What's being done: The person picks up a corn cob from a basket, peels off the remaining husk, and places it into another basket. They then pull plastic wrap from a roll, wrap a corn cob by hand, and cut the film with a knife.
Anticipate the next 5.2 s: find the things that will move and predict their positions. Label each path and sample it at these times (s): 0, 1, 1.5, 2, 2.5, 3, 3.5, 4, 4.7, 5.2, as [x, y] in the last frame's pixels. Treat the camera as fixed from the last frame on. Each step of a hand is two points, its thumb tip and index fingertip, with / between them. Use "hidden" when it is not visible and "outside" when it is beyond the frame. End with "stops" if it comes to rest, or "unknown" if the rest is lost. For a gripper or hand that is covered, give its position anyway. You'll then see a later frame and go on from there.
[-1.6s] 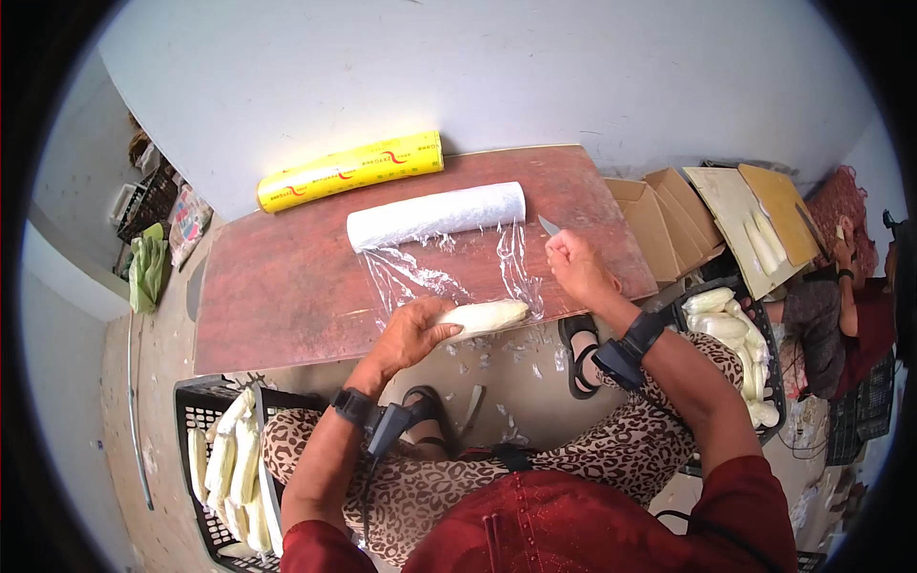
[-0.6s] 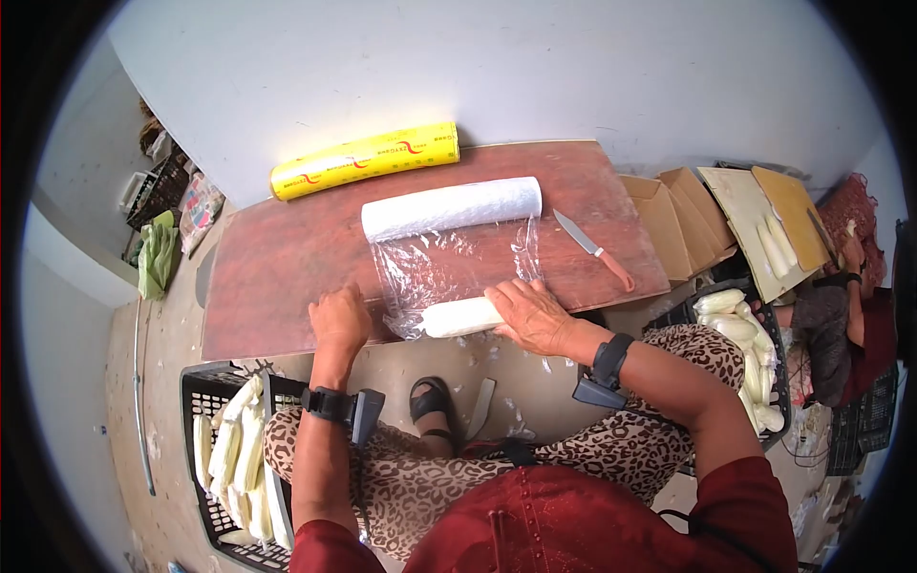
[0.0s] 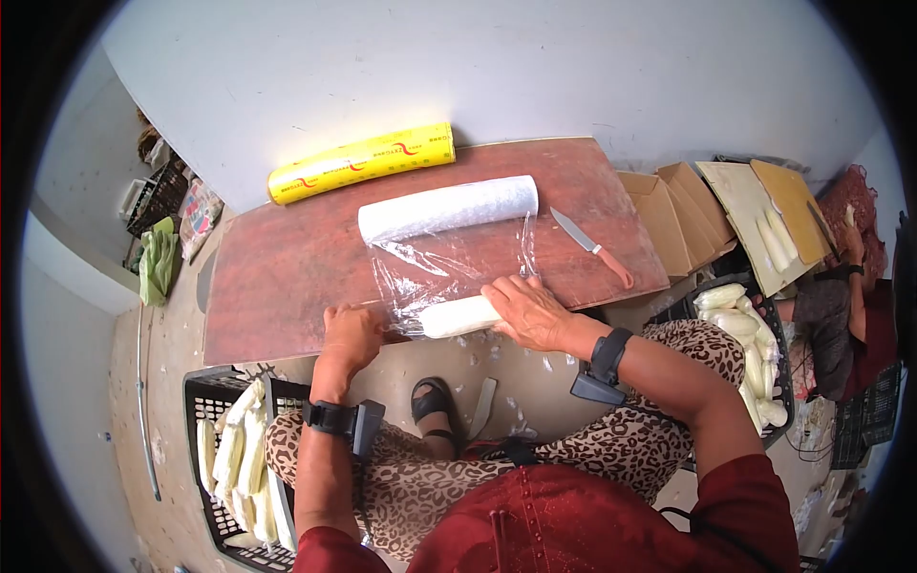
left hand: [377, 332]/[376, 333] [380, 346]/[382, 342] [384, 346]/[390, 332] [370, 346]/[370, 350] [470, 341]/[462, 300] [456, 341]/[441, 308] [457, 329]/[430, 304] [452, 311]/[419, 321] [439, 308]/[454, 297] [443, 323]/[452, 297]
right hand: [501, 328]/[487, 293] [501, 327]/[487, 292] [501, 326]/[487, 292] [500, 326]/[489, 298] [501, 324]/[489, 295] [506, 325]/[501, 296] [502, 317]/[505, 292] [498, 306]/[512, 292] [504, 292]/[509, 292] [542, 259]/[544, 255]

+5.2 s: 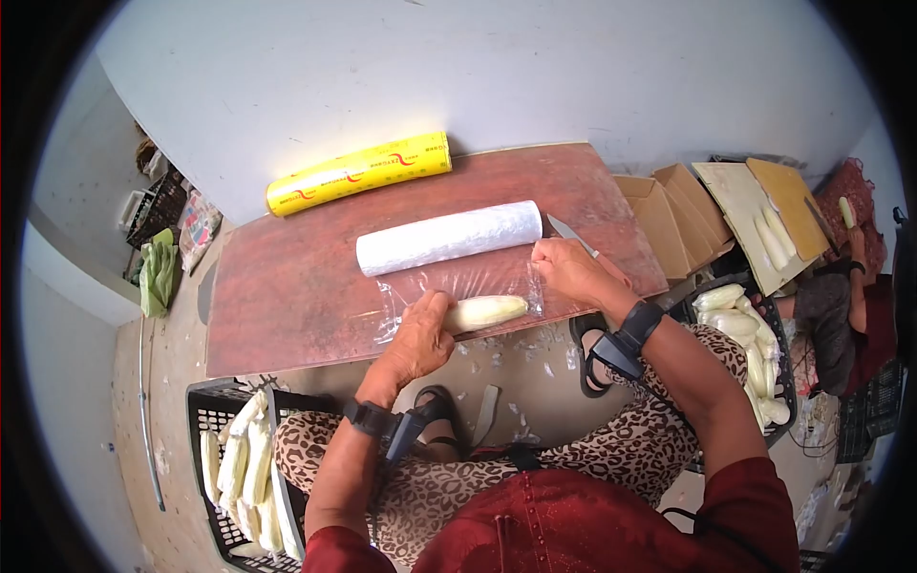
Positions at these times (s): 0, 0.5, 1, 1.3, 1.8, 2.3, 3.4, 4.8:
pale husked corn cob: [480, 312] [481, 311] [479, 313] [469, 314] [459, 313] [472, 307] stops
knife with reddish handle: [592, 252] [592, 252] [592, 252] [592, 252] [592, 252] [592, 252] [601, 219] [415, 289]
left hand: [444, 332]/[452, 307] [460, 338]/[457, 300] [460, 338]/[459, 305] [447, 341]/[439, 306] [403, 343]/[388, 322] [469, 330]/[460, 296] [460, 333]/[453, 298] [452, 338]/[454, 296]
right hand: [540, 266]/[542, 263] [543, 302]/[540, 296] [510, 314]/[505, 286] [501, 324]/[490, 301] [501, 320]/[492, 302] [501, 317]/[489, 297] [601, 233]/[609, 237] [444, 284]/[440, 277]

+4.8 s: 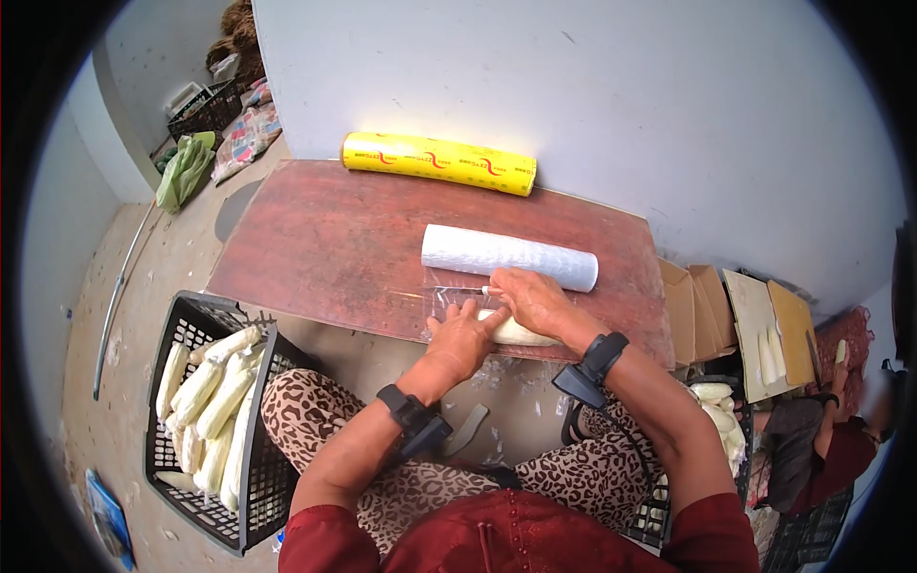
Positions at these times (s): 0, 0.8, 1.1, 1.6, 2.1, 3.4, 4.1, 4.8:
pale husked corn cob: [516, 329] [521, 329] [520, 330] [524, 329] [527, 331] [533, 340] [533, 417] [512, 357]
knife with reddish handle: [484, 291] [555, 297] [634, 317] [634, 330] stops
left hand: [489, 347]/[505, 310] [490, 349]/[505, 313] [489, 347]/[504, 314] [513, 353]/[517, 310] [516, 351]/[517, 316] [523, 360]/[524, 322] [529, 431]/[527, 397] [514, 349]/[524, 358]
right hand: [503, 296]/[502, 289] [572, 300]/[574, 296] [651, 319]/[653, 318] [647, 336]/[650, 334] [562, 344]/[559, 320] [521, 278]/[519, 236] [500, 266]/[505, 225] [556, 279]/[541, 273]

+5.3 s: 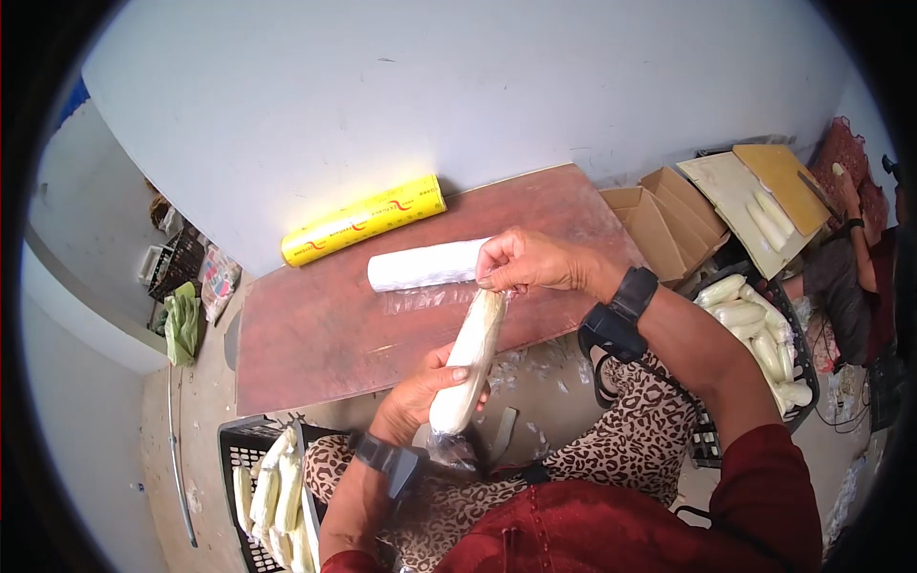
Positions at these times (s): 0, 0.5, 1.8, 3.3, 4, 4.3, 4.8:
pale husked corn cob: [468, 361] [446, 352] [436, 348] [443, 356] [448, 363] [446, 365] [449, 376]
left hand: [464, 370]/[490, 356] [444, 363]/[465, 342] [448, 358]/[453, 331] [445, 346]/[463, 335] [467, 367]/[474, 355] [464, 367]/[473, 357] [467, 378]/[478, 368]
right hand: [483, 287]/[484, 286] [483, 221]/[485, 221] [443, 284]/[454, 293] [446, 300]/[448, 299] [455, 297]/[446, 288] [457, 265]/[459, 265] [453, 304]/[440, 295]

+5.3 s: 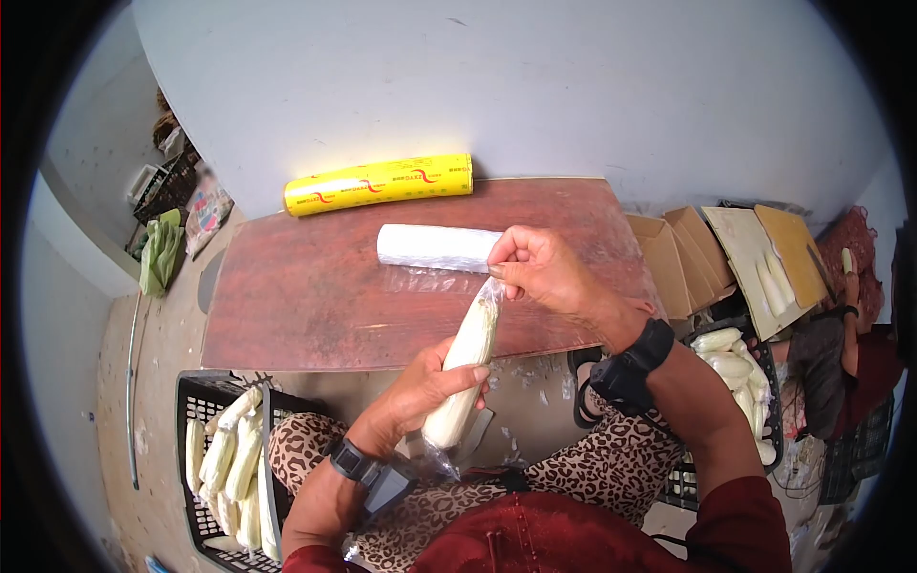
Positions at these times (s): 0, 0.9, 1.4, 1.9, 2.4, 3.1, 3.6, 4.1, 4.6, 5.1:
pale husked corn cob: [463, 371] [462, 387] [464, 353] [474, 371] [477, 355] [473, 350] [463, 358] [462, 361] [453, 333] [453, 334]
left hand: [486, 370]/[486, 358] [469, 392]/[497, 384] [482, 375]/[456, 344] [486, 371]/[495, 350] [469, 341]/[474, 333] [495, 361]/[469, 333] [479, 357]/[468, 334] [468, 355]/[477, 331] [451, 357]/[446, 310] [445, 354]/[447, 308]
right hand: [493, 269]/[492, 264] [500, 305]/[497, 308] [496, 292]/[496, 291] [497, 285]/[489, 278] [501, 270]/[497, 263] [501, 272]/[499, 266] [493, 284]/[485, 285] [496, 279]/[502, 285] [500, 295]/[507, 300] [501, 315]/[460, 297]

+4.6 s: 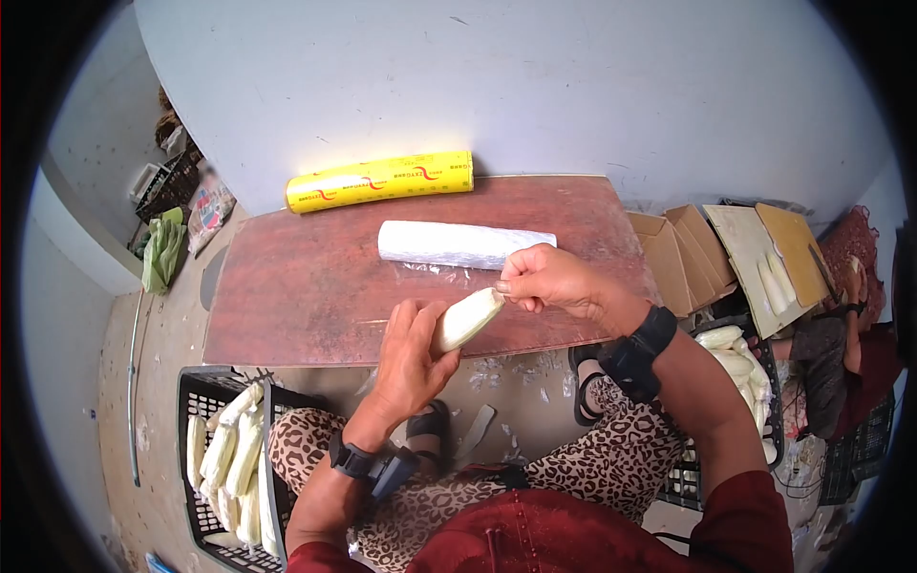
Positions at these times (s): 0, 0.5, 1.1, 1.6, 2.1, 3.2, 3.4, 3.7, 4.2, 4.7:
pale husked corn cob: [453, 328] [452, 329] [459, 334] [461, 325] [458, 318] [439, 314] [437, 314] [439, 321] [443, 328] [440, 335]
left hand: [451, 351]/[446, 304] [445, 349]/[446, 302] [449, 348]/[454, 302] [466, 342]/[464, 300] [465, 346]/[459, 294] [440, 308]/[445, 298] [435, 306]/[443, 299] [444, 312]/[447, 311] [445, 324]/[444, 321] [448, 326]/[445, 333]
right hand: [500, 290]/[506, 295] [500, 308]/[460, 292] [487, 326]/[458, 298] [473, 309]/[456, 301] [470, 299]/[458, 297] [463, 330]/[449, 302] [457, 342]/[449, 302] [452, 346]/[449, 307] [447, 335]/[435, 306] [449, 306]/[441, 318]

